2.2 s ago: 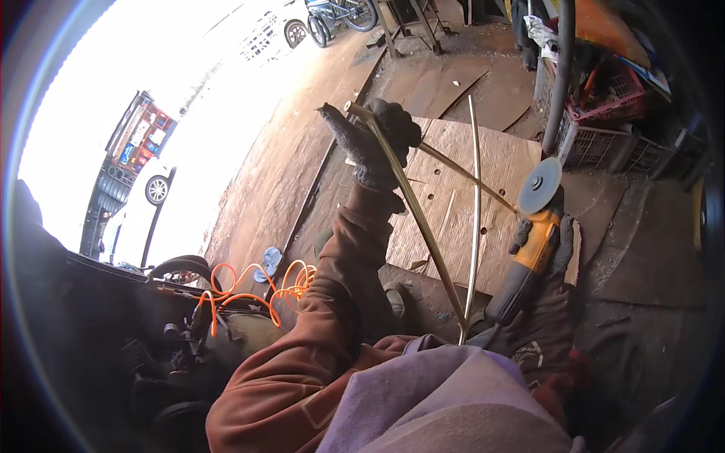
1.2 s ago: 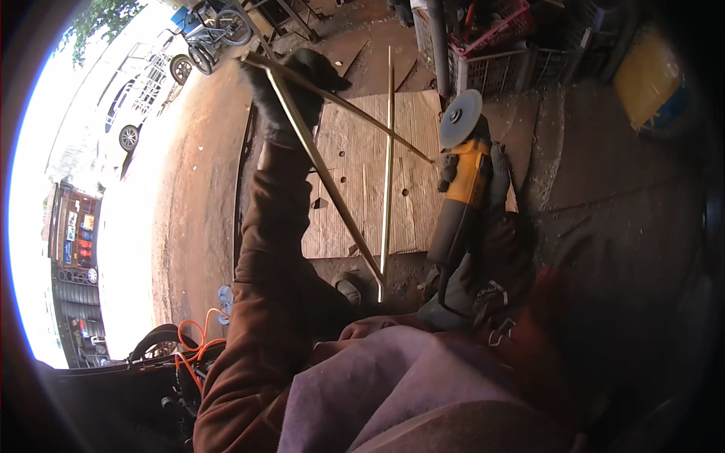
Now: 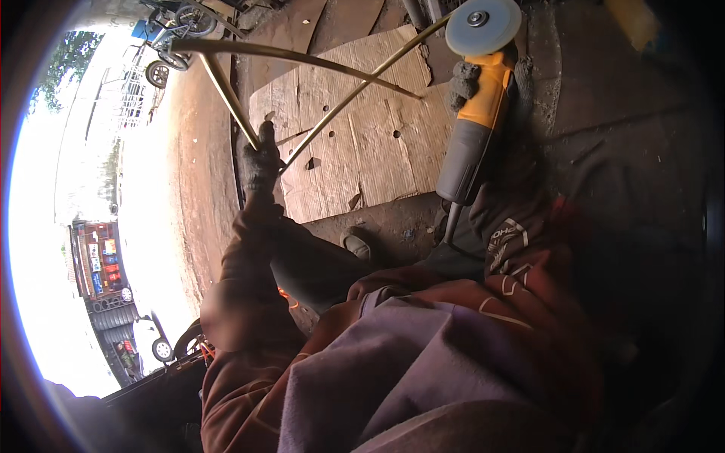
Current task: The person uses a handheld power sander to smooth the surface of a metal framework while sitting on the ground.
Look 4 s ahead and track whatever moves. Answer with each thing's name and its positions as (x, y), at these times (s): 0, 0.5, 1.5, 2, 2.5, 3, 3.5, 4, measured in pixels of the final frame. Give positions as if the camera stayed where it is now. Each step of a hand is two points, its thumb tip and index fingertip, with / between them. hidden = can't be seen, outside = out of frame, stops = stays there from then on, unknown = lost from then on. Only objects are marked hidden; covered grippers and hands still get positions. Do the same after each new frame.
yellow and black angle grinder: (484, 100) (478, 99) (464, 101) (388, 165) (288, 226) (291, 230) (293, 233) (279, 241)
brass-colored metal tube frame: (323, 65) (285, 112) (290, 65) (261, 117) (271, 134) (276, 133) (272, 133) (258, 140)
left hand: (268, 121)/(271, 142) (222, 55)/(194, 69) (250, 139)/(255, 151) (162, 141)/(191, 140) (177, 184)/(202, 185) (170, 188)/(199, 191) (176, 186)/(207, 198) (205, 188)/(210, 186)
right hand: (506, 68)/(458, 57) (509, 58)/(461, 42) (497, 63)/(446, 58) (373, 128)/(359, 131) (265, 201)/(265, 181) (266, 204)/(270, 185) (269, 204)/(269, 189) (254, 216)/(253, 194)

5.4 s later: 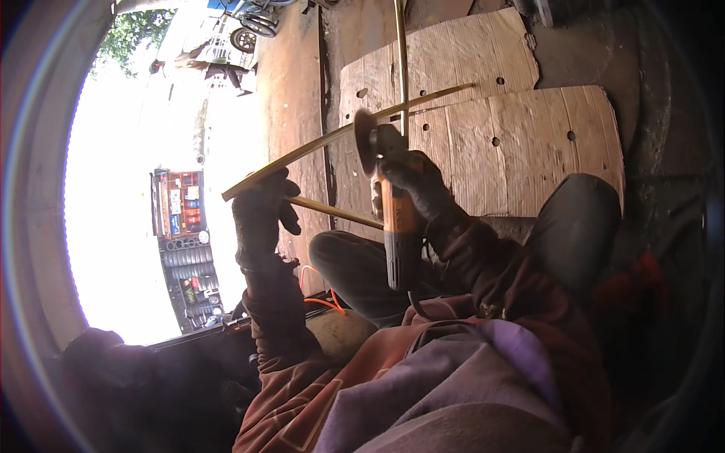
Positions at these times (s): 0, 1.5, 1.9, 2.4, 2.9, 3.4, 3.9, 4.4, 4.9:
yellow and black angle grinder: (398, 207) (391, 213) (422, 186) (418, 192) (422, 189) (375, 244) (375, 248) (379, 246) (406, 221)
brass-colored metal tube frame: (346, 130) (375, 114) (371, 120) (364, 128) (375, 120) (366, 125) (362, 127) (366, 127) (345, 119)
left hand: (275, 180)/(283, 175) (278, 176)/(280, 170) (281, 178)/(280, 169) (280, 182)/(282, 171) (278, 171)/(279, 163) (285, 170)/(286, 160) (294, 173)/(293, 164) (293, 184)/(292, 175) (231, 150)/(269, 148)
right hand: (383, 174)/(383, 166) (375, 180)/(379, 162) (416, 145)/(410, 151) (413, 153)/(405, 153) (419, 151)/(413, 151) (352, 194)/(357, 181) (360, 198)/(361, 189) (364, 200)/(365, 180) (398, 189)/(399, 175)

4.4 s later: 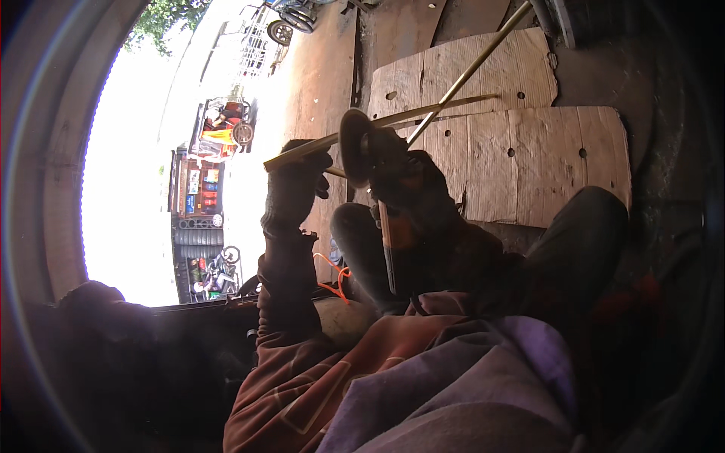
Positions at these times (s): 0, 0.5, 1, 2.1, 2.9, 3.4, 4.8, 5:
yellow and black angle grinder: (394, 226) (422, 209) (418, 209) (426, 203) (437, 190) (385, 231) (404, 226) (384, 248)
brass-colored metal tube frame: (397, 118) (379, 107) (372, 135) (389, 128) (405, 130) (392, 133) (387, 133) (377, 138)
left hand: (323, 159)/(323, 151) (273, 118)/(306, 124) (290, 148)/(314, 147) (301, 150)/(320, 142) (293, 166)/(305, 147) (290, 160)/(302, 139) (273, 163)/(309, 137) (269, 164)/(305, 140)
right hand: (386, 182)/(389, 164) (418, 177)/(421, 167) (405, 177)/(407, 173) (417, 169)/(422, 166) (434, 156)/(435, 159) (370, 193)/(373, 187) (405, 181)/(405, 172) (378, 196)/(379, 187)

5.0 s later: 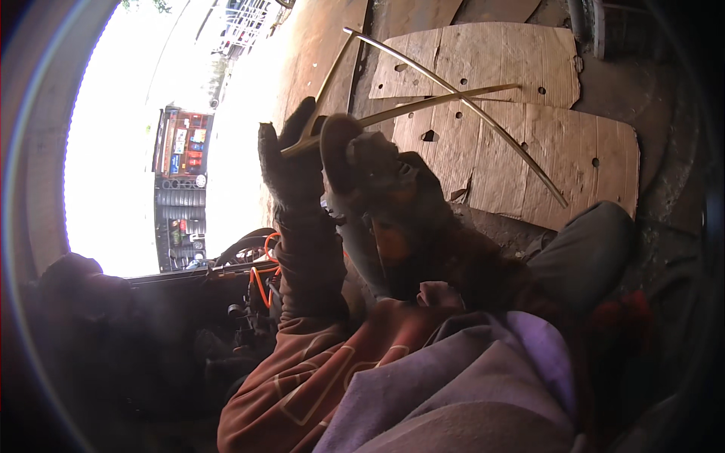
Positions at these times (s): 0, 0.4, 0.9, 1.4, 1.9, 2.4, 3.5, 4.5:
yellow and black angle grinder: (387, 236) (384, 232) (417, 205) (412, 206) (416, 215) (406, 229) (447, 183) (433, 190)
brass-colored metal tube frame: (391, 113) (392, 111) (420, 105) (413, 107) (413, 109) (412, 107) (413, 113) (398, 109)
left hand: (264, 131)/(308, 106) (256, 131)/(306, 106) (284, 132)/(305, 113) (292, 134)/(306, 109) (296, 131)/(317, 109) (299, 127)/(316, 101) (297, 143)/(309, 127) (289, 124)/(298, 111)
right hand: (386, 178)/(387, 167) (368, 191)/(368, 170) (405, 167)/(407, 158) (404, 162)/(404, 161) (409, 167)/(407, 159) (399, 178)/(402, 164) (446, 142)/(444, 139) (428, 154)/(430, 150)

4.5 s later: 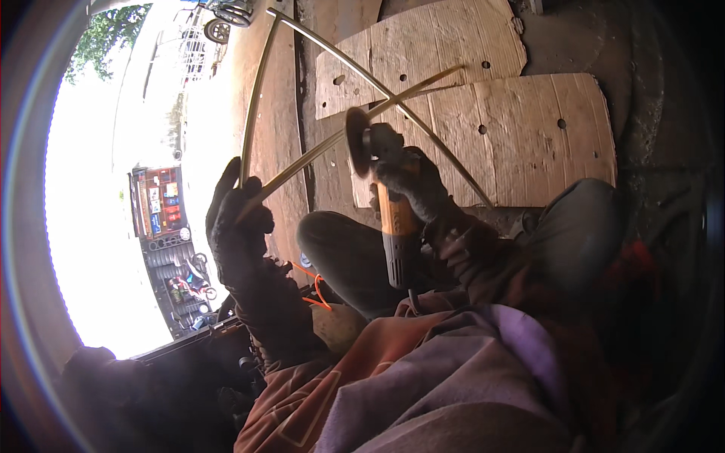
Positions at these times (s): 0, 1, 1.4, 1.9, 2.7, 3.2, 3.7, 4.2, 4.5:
yellow and black angle grinder: (394, 210) (404, 196) (408, 191) (403, 200) (398, 212) (413, 191) (422, 175) stops
brass-colored metal tube frame: (338, 136) (344, 137) (345, 129) (338, 134) (326, 138) (350, 127) (362, 120) stops
left hand: (231, 190)/(241, 166) (237, 196)/(246, 173) (229, 185)/(240, 162) (232, 190)/(240, 161) (256, 182)/(257, 173) (258, 196)/(256, 186) (259, 200)/(257, 187) (255, 203)/(257, 190) (262, 204)/(260, 193)
right hand: (379, 175)/(382, 168) (387, 168)/(385, 167) (389, 160)/(388, 161) (381, 171)/(382, 165) (383, 173)/(377, 169) (394, 156)/(392, 156) (402, 141)/(405, 139) (405, 140)/(404, 134) (409, 135)/(408, 131)

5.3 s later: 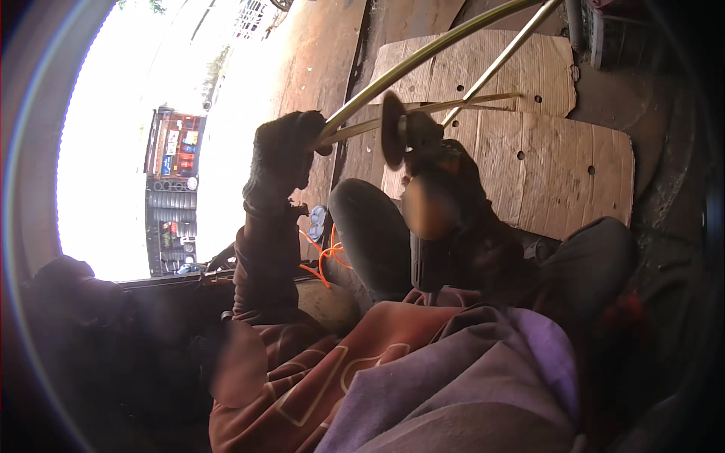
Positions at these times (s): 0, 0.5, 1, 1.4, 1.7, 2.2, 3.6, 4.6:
yellow and black angle grinder: (426, 207) (447, 205) (426, 226) (423, 220) (477, 184) (556, 198) (622, 201) (595, 192)
brass-colored metal tube frame: (372, 125) (396, 116) (427, 114) (435, 112) (433, 106) (437, 104) (411, 148) (441, 199)
left hand: (315, 113)/(328, 134) (345, 118)/(340, 134) (330, 142)/(327, 155) (328, 140)/(326, 149) (371, 90)/(364, 81) (413, 23)/(397, 16) (187, 64)/(196, 59) (339, 59)/(365, 67)
right hand: (420, 169)/(424, 157) (438, 169)/(442, 155) (410, 187)/(420, 159) (407, 179)/(416, 161) (473, 144)/(469, 141) (574, 150)/(576, 131) (667, 186)/(641, 155) (628, 160)/(608, 143)

